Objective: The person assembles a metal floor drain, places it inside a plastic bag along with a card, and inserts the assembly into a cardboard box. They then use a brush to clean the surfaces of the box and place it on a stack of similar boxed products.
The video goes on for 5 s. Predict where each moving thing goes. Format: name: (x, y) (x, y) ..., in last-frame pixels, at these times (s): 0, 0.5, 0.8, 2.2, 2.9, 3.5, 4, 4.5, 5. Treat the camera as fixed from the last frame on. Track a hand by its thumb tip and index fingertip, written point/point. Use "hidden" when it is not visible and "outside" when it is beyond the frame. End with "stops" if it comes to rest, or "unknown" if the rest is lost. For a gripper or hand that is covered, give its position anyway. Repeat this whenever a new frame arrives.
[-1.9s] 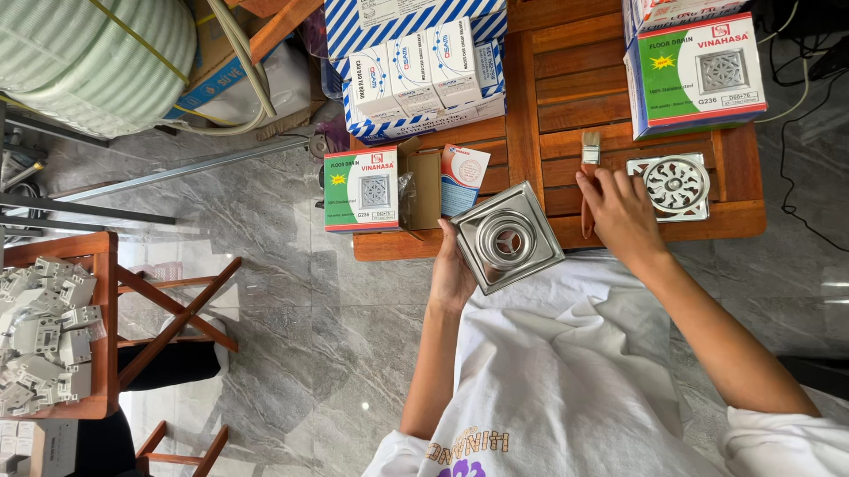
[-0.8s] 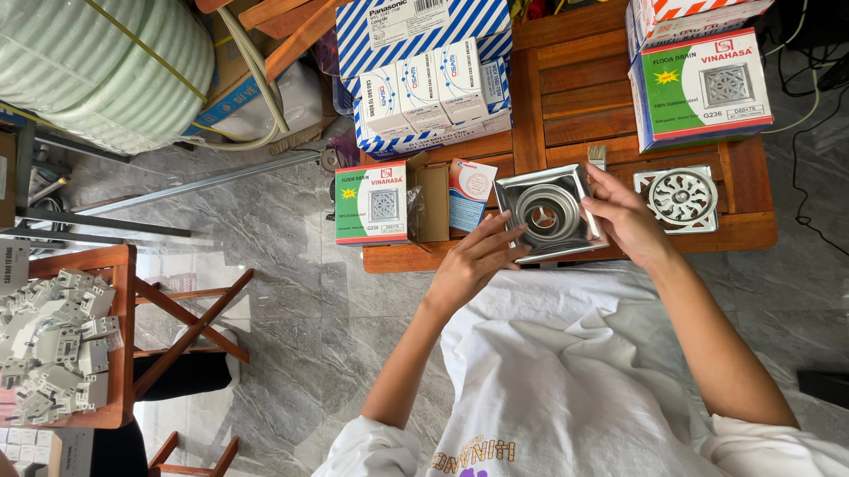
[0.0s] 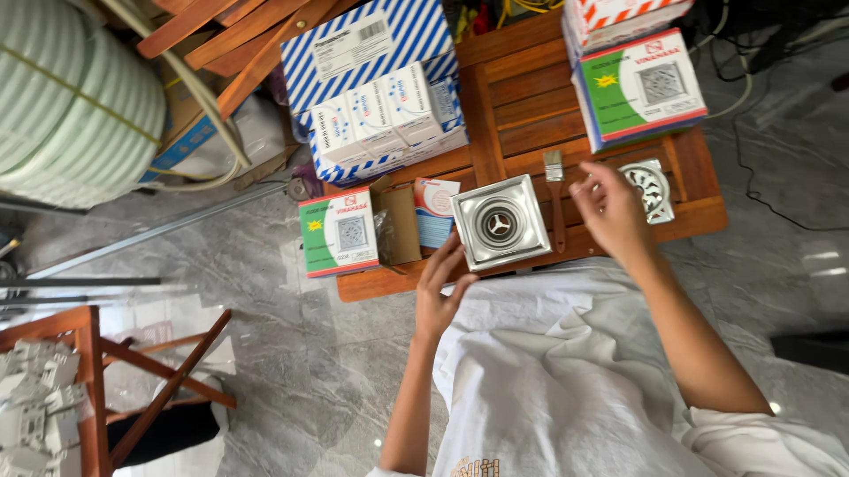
round steel strainer: (645, 191) (625, 194) (615, 177) (502, 227) (502, 227) (502, 227) (502, 227) hidden hidden
square patterned steel grate: (642, 196) (642, 196) (642, 196) (622, 197) (640, 189) (510, 200) (484, 204) (493, 220) (494, 223)
left hand: (479, 274)/(469, 250) (450, 235)/(448, 223) (453, 237)/(456, 226) (457, 241)/(452, 225) (461, 239)/(459, 228) (451, 201)/(500, 185) (439, 217)/(426, 171) (476, 234)/(432, 198) (483, 238)/(460, 219)
right hand: (573, 193)/(583, 166) (632, 201)/(636, 191) (615, 189)/(623, 182) (648, 169)/(656, 163) (680, 177)/(673, 178) (548, 182)/(544, 175) (547, 194)/(527, 171) (529, 216)/(537, 184) (520, 212)/(527, 197)

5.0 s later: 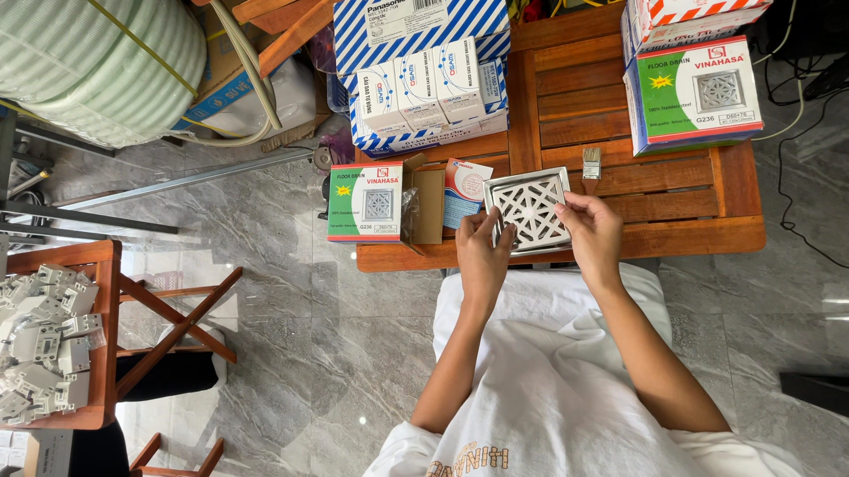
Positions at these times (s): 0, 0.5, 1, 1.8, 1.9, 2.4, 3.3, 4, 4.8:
printed product card: (464, 191) (464, 191) (464, 191) (464, 191) (464, 191) (465, 186) (466, 167) (531, 207) (519, 215)
clear plastic bag: (410, 205) (410, 205) (410, 205) (410, 205) (410, 205) (410, 205) (410, 205) (410, 205) (404, 188)
left hand: (512, 227)/(491, 205) (507, 221)/(487, 209) (504, 222)/(485, 210) (471, 220)/(469, 205) (471, 221)/(469, 206) (471, 221)/(470, 205) (457, 211)/(458, 200) (498, 248)/(495, 237) (414, 221)/(382, 201)
right hand: (555, 206)/(564, 192) (554, 204)/(563, 188) (556, 206)/(563, 193) (564, 215)/(575, 194) (563, 197)/(571, 178) (490, 162)/(488, 168) (471, 149)/(477, 131) (544, 194)/(553, 177) (407, 188)/(404, 171)

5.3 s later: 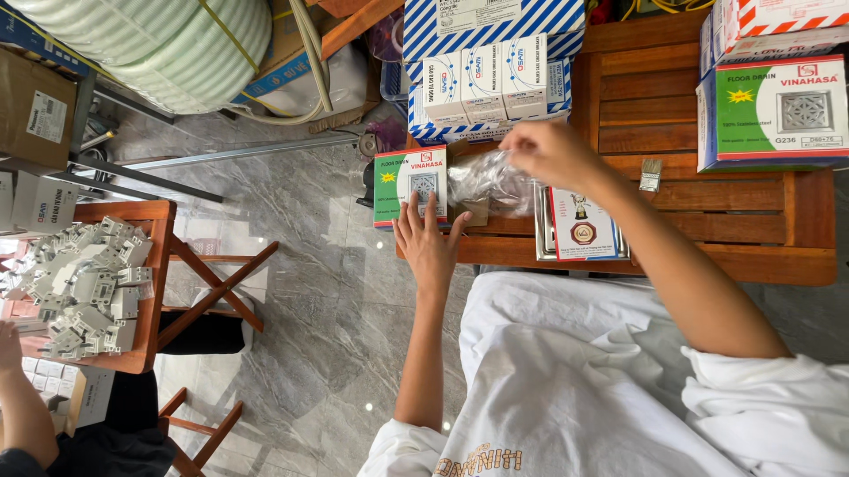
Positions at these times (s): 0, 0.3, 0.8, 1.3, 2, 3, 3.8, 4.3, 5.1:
square steel drain body: (581, 223) (581, 223) (581, 223) (581, 223) (591, 224) (598, 237) (592, 243) (591, 238) (582, 235)
printed product card: (584, 224) (584, 224) (584, 224) (584, 224) (594, 223) (605, 236) (599, 243) (599, 238) (589, 236)
clear plastic bag: (488, 183) (506, 174) (510, 220) (491, 243) (520, 220) (541, 245) (520, 245) (526, 246) (512, 239)
left hand: (470, 214)/(432, 194) (488, 225)/(428, 182) (490, 281)/(495, 276) (463, 270)/(472, 266) (510, 237)/(509, 234) (557, 243)/(549, 223) (555, 229)/(545, 211) (579, 199)/(572, 198) (537, 205)/(538, 198)
right hand: (516, 158)/(510, 164) (559, 136)/(562, 139) (530, 164)/(532, 169) (586, 177)/(585, 159) (616, 209)/(624, 203) (629, 236)/(641, 242) (621, 245)/(634, 248) (616, 238)/(628, 242) (609, 234)/(620, 237)

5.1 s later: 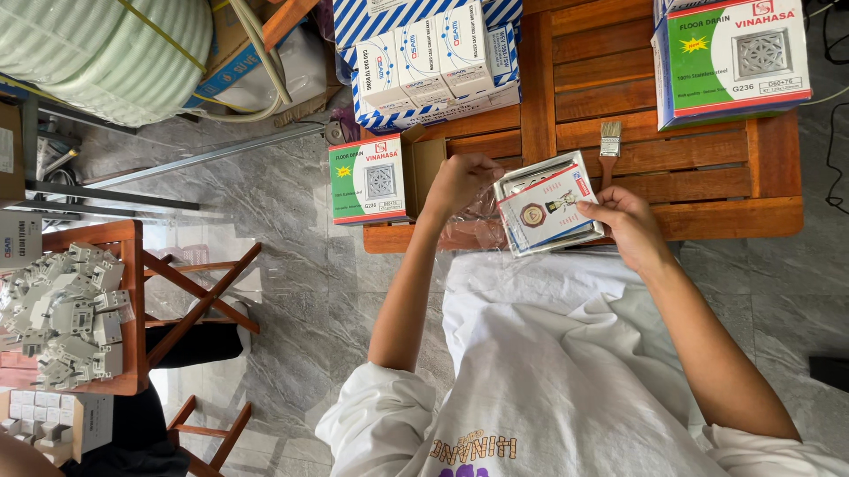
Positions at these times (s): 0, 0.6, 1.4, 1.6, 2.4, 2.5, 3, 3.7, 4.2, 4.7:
square steel drain body: (548, 204) (545, 217) (521, 212) (511, 216) (546, 220) (540, 223) (503, 182) (534, 203) (524, 211) (529, 208)
printed product card: (548, 208) (544, 220) (523, 219) (513, 222) (543, 224) (538, 229) (501, 199) (522, 203) (520, 213) (526, 211)
clear plastic bag: (475, 219) (500, 226) (484, 217) (486, 220) (515, 224) (507, 226) (482, 178) (508, 202) (509, 210) (516, 210)
left hand: (501, 178)/(501, 170) (539, 162)/(532, 164) (477, 227)/(434, 211) (495, 232)/(454, 202) (544, 174)/(531, 178) (549, 168)/(539, 173) (586, 157)/(578, 140) (516, 147)/(510, 148) (496, 163)/(495, 166) (503, 166)/(498, 167)
right hand: (575, 201)/(587, 202) (571, 212)/(584, 210) (553, 212)/(563, 212) (542, 217)/(553, 216) (572, 215)/(583, 210) (566, 218)/(577, 214) (556, 215)/(566, 209) (567, 222)/(577, 181) (575, 218)/(581, 191) (575, 193)/(581, 192)

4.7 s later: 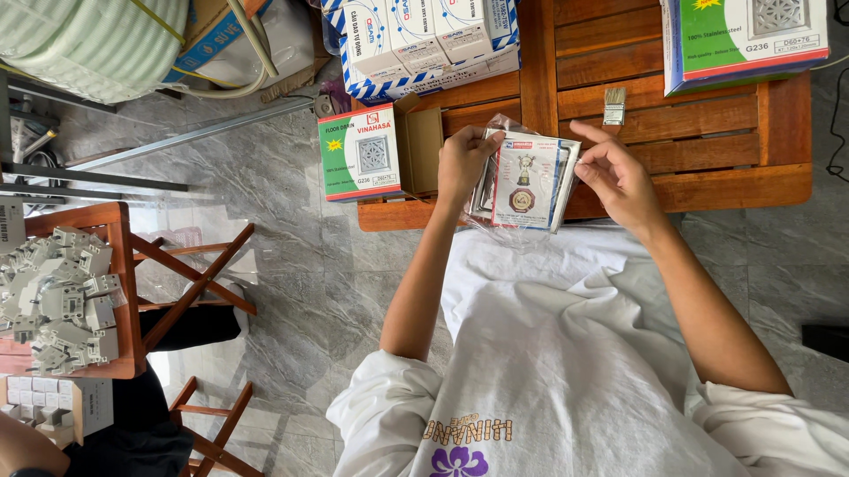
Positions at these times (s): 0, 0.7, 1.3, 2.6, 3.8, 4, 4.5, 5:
square steel drain body: (528, 180) (530, 180) (517, 190) (504, 214) (523, 218) (525, 215) (562, 200) (637, 209)
printed product card: (525, 183) (533, 185) (516, 196) (505, 223) (529, 225) (530, 221) (564, 202) (638, 212)
clear plastic bag: (515, 183) (516, 185) (506, 195) (504, 211) (515, 202) (518, 197) (566, 196) (642, 206)
left hand: (501, 137)/(495, 138) (512, 230)/(518, 242) (509, 232)/(465, 205) (504, 235)/(497, 217) (517, 234)/(522, 215) (517, 235)/(525, 205) (512, 215)/(523, 194) (405, 110)/(395, 92)
right hand: (576, 163)/(581, 162) (588, 175)/(595, 172) (556, 190)/(555, 160) (546, 218)/(541, 183) (532, 209)/(534, 207) (567, 223)/(571, 128) (565, 204)/(561, 189) (650, 206)/(661, 181)

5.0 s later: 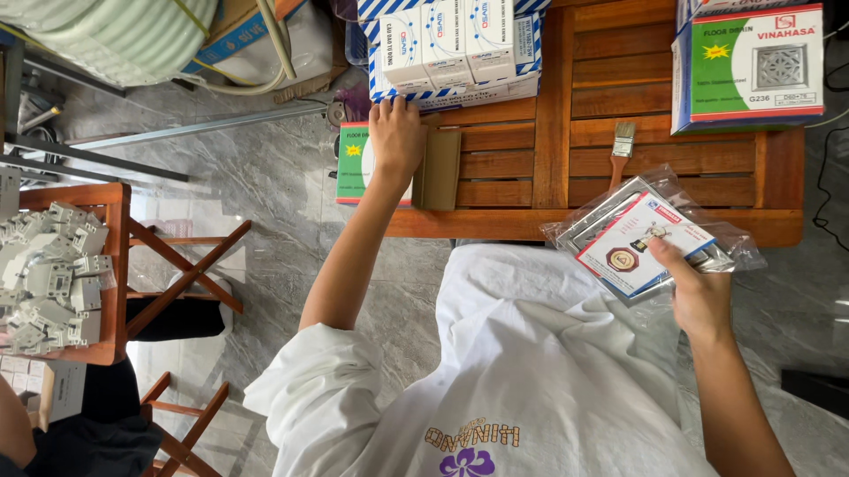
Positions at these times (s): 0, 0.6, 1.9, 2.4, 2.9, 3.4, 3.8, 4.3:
square steel drain body: (641, 241) (718, 178) (537, 149) (540, 156) (535, 155) (542, 151) (550, 163) (545, 152)
printed product card: (642, 244) (728, 188) (539, 157) (542, 162) hidden hidden hidden hidden
clear plastic bag: (646, 238) (711, 181) (534, 153) (536, 160) (534, 149) (543, 145) (552, 157) (546, 146)
green and white floor drain box: (382, 164) (509, 137) (536, 155) (536, 154) (536, 153) (545, 151) (548, 157) (547, 149)
left hand: (422, 125)/(414, 107) (448, 130)/(443, 143) (476, 150)/(480, 157) (477, 156)/(480, 164) (478, 153)/(477, 165) (528, 151)/(491, 105) (509, 156)/(491, 155) (506, 152)/(508, 141)
right hand: (654, 239)/(666, 216) (746, 189)/(785, 129) (545, 161)/(544, 138) (545, 175)/(537, 135) (565, 163)/(564, 155) (574, 156)/(629, 116) (588, 151)/(613, 152) (579, 175)/(597, 151)

